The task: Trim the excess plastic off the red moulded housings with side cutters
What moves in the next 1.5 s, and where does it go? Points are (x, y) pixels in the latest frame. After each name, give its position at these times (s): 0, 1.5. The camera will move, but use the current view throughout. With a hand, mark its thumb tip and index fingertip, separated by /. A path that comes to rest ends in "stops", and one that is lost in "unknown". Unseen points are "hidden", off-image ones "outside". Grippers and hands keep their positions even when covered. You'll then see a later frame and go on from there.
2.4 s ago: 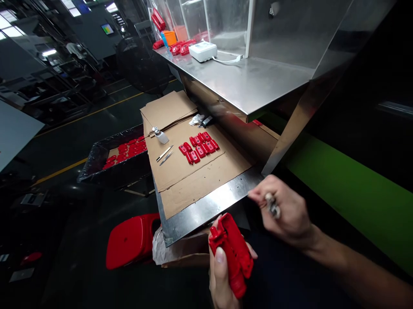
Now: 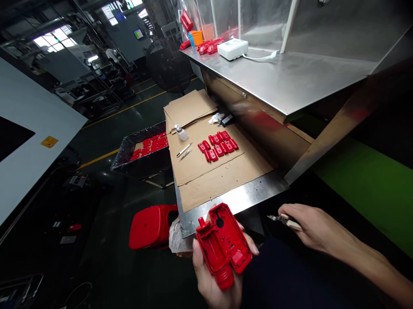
red moulded plastic housing: (223, 244) (223, 234)
left hand: (194, 236)/(227, 223) (197, 228)/(223, 211)

